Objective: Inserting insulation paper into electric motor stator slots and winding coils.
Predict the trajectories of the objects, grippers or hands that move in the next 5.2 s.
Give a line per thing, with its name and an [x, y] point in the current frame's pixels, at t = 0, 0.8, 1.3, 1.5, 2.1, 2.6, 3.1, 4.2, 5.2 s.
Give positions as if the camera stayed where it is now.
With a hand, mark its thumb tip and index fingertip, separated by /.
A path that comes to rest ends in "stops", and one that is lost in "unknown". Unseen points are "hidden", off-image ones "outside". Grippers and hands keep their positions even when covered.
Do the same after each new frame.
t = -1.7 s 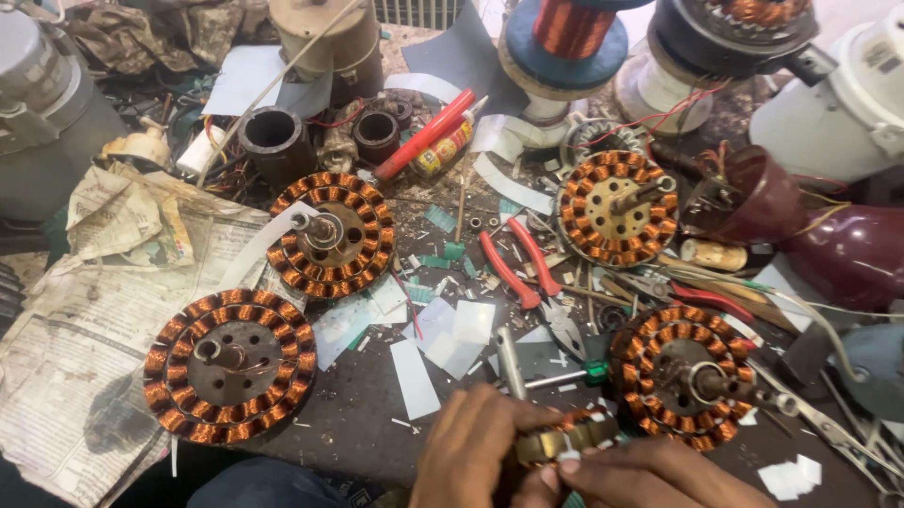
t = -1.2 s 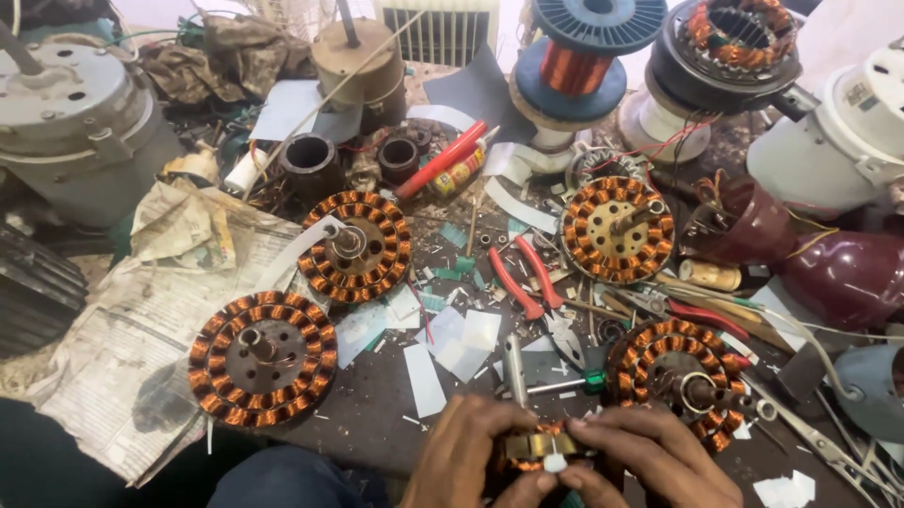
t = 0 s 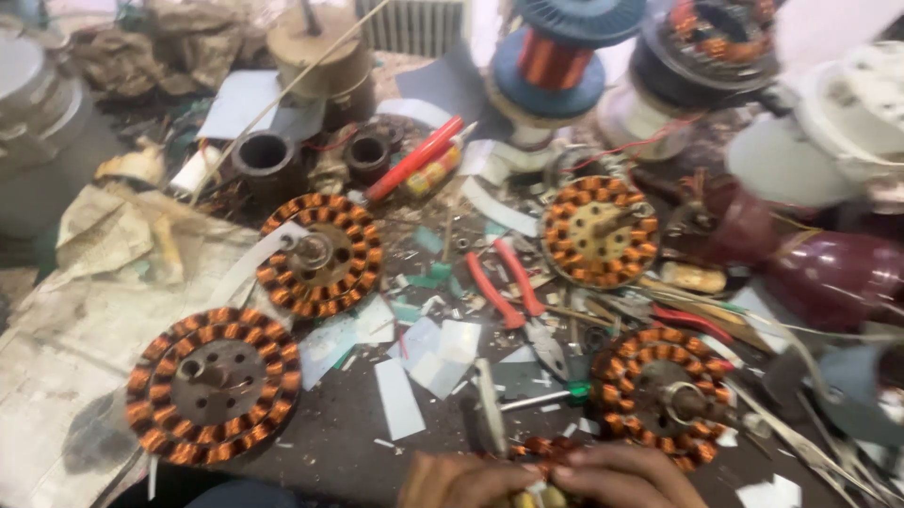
small copper-wound stator: [538, 480] [511, 503] outside outside outside outside outside outside [548, 494]
small white insulation paper piece: hidden outside [777, 418] [560, 356] [484, 388] [491, 392] [502, 395] [563, 356] [620, 447]
left hand: [522, 491]/[514, 471] [525, 488]/[499, 440] outside/[517, 451] outside/[517, 453] [467, 406]/[465, 387] [474, 418]/[476, 402] [485, 420]/[486, 399] [523, 492]/[510, 423] outside/[549, 462]
right hand: [579, 503]/[570, 471] outside [806, 430]/[821, 414] [581, 376]/[586, 349] [504, 395]/[500, 369] [513, 405]/[512, 388] [514, 396]/[517, 379] [554, 378]/[560, 366] [601, 501]/[612, 491]

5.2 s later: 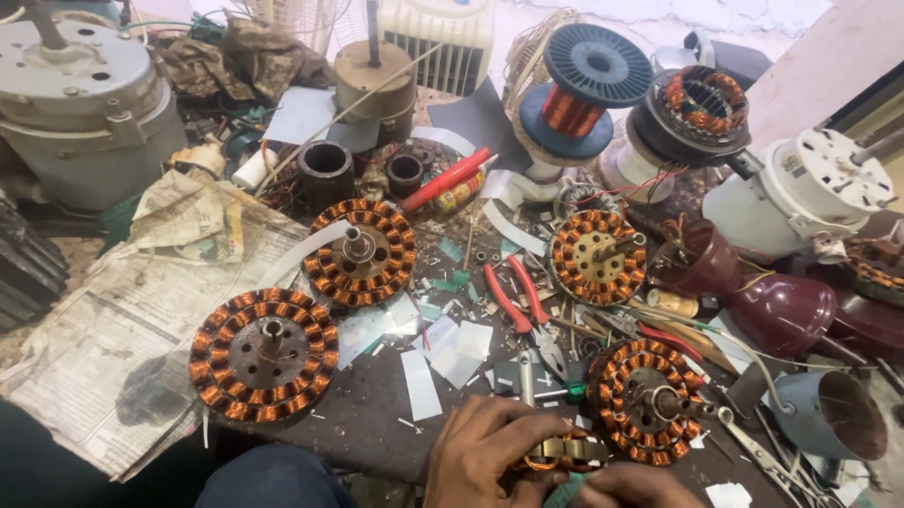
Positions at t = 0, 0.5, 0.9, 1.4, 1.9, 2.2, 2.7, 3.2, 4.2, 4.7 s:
small white insulation paper piece: [614, 432] [628, 468] [584, 476] [589, 487] [588, 472] [591, 479] [591, 492] [599, 474] [579, 488] [570, 475]
left hand: [538, 476]/[560, 429] [576, 468]/[546, 432] [571, 471]/[542, 434] [578, 477]/[549, 435] [586, 488]/[553, 437] [591, 502]/[555, 442] [591, 503]/[559, 440] [584, 485]/[558, 440] [577, 481]/[556, 439] [549, 474]/[549, 432]
right hand: [589, 488]/[600, 479] [641, 478]/[653, 472] [636, 493]/[623, 466] outside/[611, 499] [616, 465]/[617, 457] [614, 479]/[610, 467] [620, 503]/[615, 496] [624, 485]/[627, 476] outside/[595, 493] [580, 504]/[586, 487]

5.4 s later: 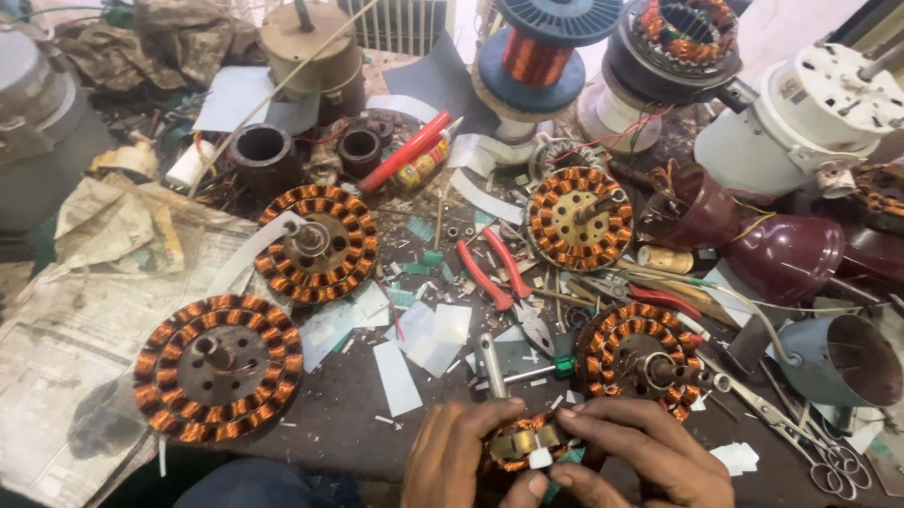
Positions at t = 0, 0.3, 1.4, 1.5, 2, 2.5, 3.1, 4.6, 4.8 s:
small copper-wound stator: [530, 442] [528, 455] [543, 453] [538, 444] [528, 441] [536, 431] [515, 446] [489, 447] [489, 447]
small white insulation paper piece: hidden hidden hidden hidden hidden [781, 470] hidden [485, 361] [482, 352]
left hand: [528, 464]/[508, 407] [544, 459]/[507, 427] [526, 460]/[511, 432] [538, 472]/[526, 429] [528, 442]/[511, 373] [546, 458]/[516, 374] [540, 461]/[506, 378] [475, 391]/[479, 375] [472, 383]/[473, 367]
right hand: [570, 464]/[579, 419] [561, 470]/[572, 433] [559, 456]/[568, 419] [574, 462]/[586, 421] [791, 482]/[760, 443] [802, 491]/[784, 462] [805, 450]/[787, 430] [498, 368]/[505, 361] [502, 364]/[502, 344]

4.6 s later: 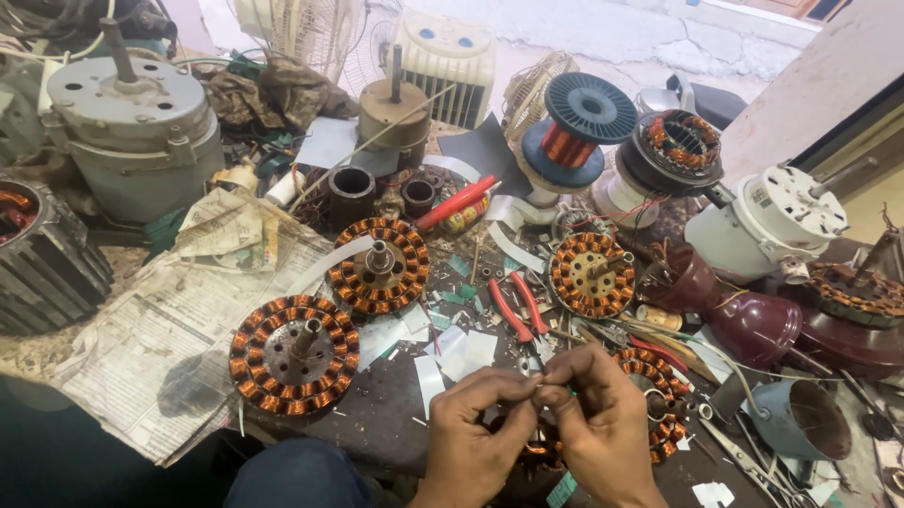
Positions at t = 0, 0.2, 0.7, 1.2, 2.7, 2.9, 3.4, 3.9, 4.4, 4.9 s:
small copper-wound stator: [537, 444] [537, 444] [537, 444] [558, 445] [557, 441] [558, 440] [561, 442] [554, 441] [561, 448] [561, 455]
small white insulation paper piece: [537, 378] [535, 370] [525, 371] hidden [556, 454] [553, 453] [556, 455] [608, 472] [583, 475] [576, 506]
left hand: [528, 400]/[533, 387] [528, 392]/[530, 379] [518, 379]/[517, 370] [563, 443]/[553, 381] [541, 453]/[547, 417] [534, 458]/[547, 418] [539, 456]/[547, 420] [577, 459]/[553, 421] [566, 457]/[541, 426] [566, 462]/[539, 429]
right hand: [544, 387]/[552, 381] [548, 384]/[549, 368] [534, 390]/[537, 367] [592, 377]/[596, 375] [561, 472]/[580, 450] [564, 472]/[577, 453] [565, 474]/[581, 454] [615, 480]/[627, 463] [605, 486]/[616, 474] outside

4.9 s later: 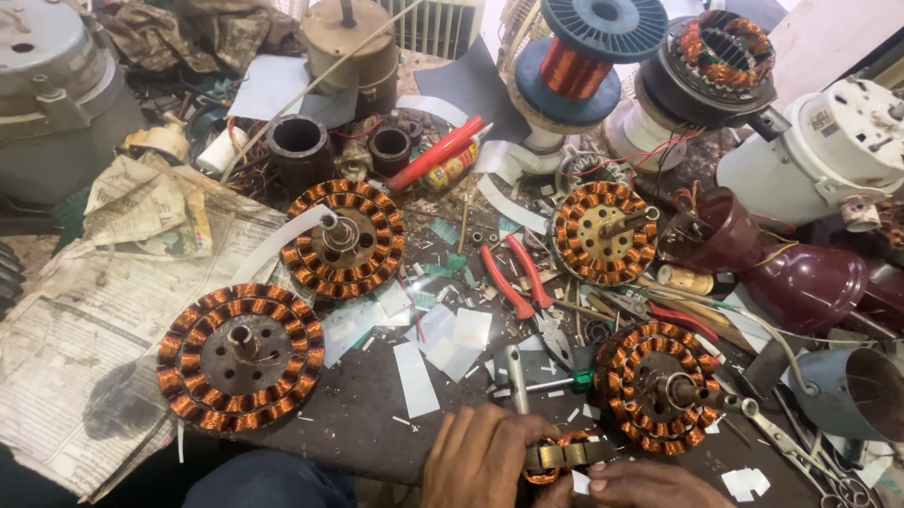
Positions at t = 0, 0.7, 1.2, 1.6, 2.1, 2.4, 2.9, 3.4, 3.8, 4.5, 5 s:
small copper-wound stator: [562, 456] [554, 461] [567, 470] [575, 459] [579, 445] [592, 458] outside outside outside stops
small white insulation paper piece: [581, 483] [570, 476] [570, 486] [560, 485] hidden hidden hidden hidden hidden hidden hidden
small white insulation paper piece: hidden hidden hidden hidden hidden hidden hidden hidden hidden [504, 372] [518, 391]
left hand: [567, 474]/[535, 430] [549, 467]/[540, 440] [546, 480]/[541, 438] [564, 476]/[527, 447] [564, 477]/[553, 456] [524, 483]/[539, 461] [569, 466]/[554, 406] [589, 475]/[566, 400] [524, 413]/[529, 367] [493, 375]/[493, 361] [505, 381]/[500, 362]
right hand: outside/[600, 488] outside/[579, 485] outside/[588, 478] [595, 499]/[591, 462] [592, 492]/[588, 461] [641, 492]/[629, 453] outside/[766, 487] outside/[779, 492] [715, 438]/[726, 405] [527, 388]/[525, 373] [542, 375]/[528, 352]

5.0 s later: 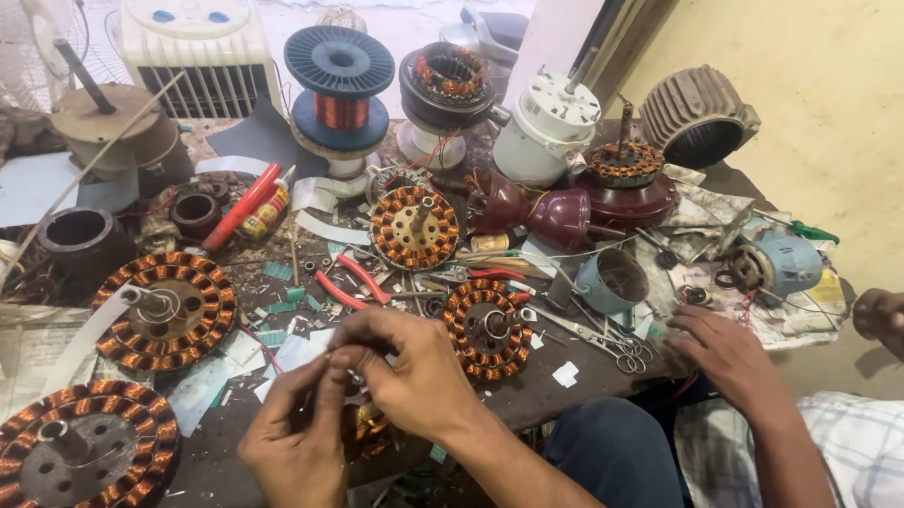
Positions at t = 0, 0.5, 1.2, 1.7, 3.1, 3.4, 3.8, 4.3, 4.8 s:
small copper-wound stator: [370, 428] [370, 428] [407, 404] [407, 408] [413, 413] [416, 407] [411, 409] [425, 407] [424, 412]
small white insulation paper piece: [353, 375] hidden hidden [506, 351] [455, 425] [443, 416] [439, 420] [434, 414] [438, 423]
left hand: [346, 373]/[339, 359] [323, 370]/[320, 358] [440, 420]/[392, 371] [429, 419]/[407, 382] [428, 429]/[404, 401] [418, 438]/[405, 394] [415, 428]/[403, 396] [415, 437]/[413, 396] [432, 436]/[410, 393]
right hand: [360, 353]/[343, 339] [340, 369]/[328, 347] [418, 314]/[417, 315] [504, 348]/[500, 332] [478, 450]/[466, 431] [457, 428]/[458, 413] [455, 436]/[453, 418] [455, 431]/[451, 414] [457, 430]/[459, 382]

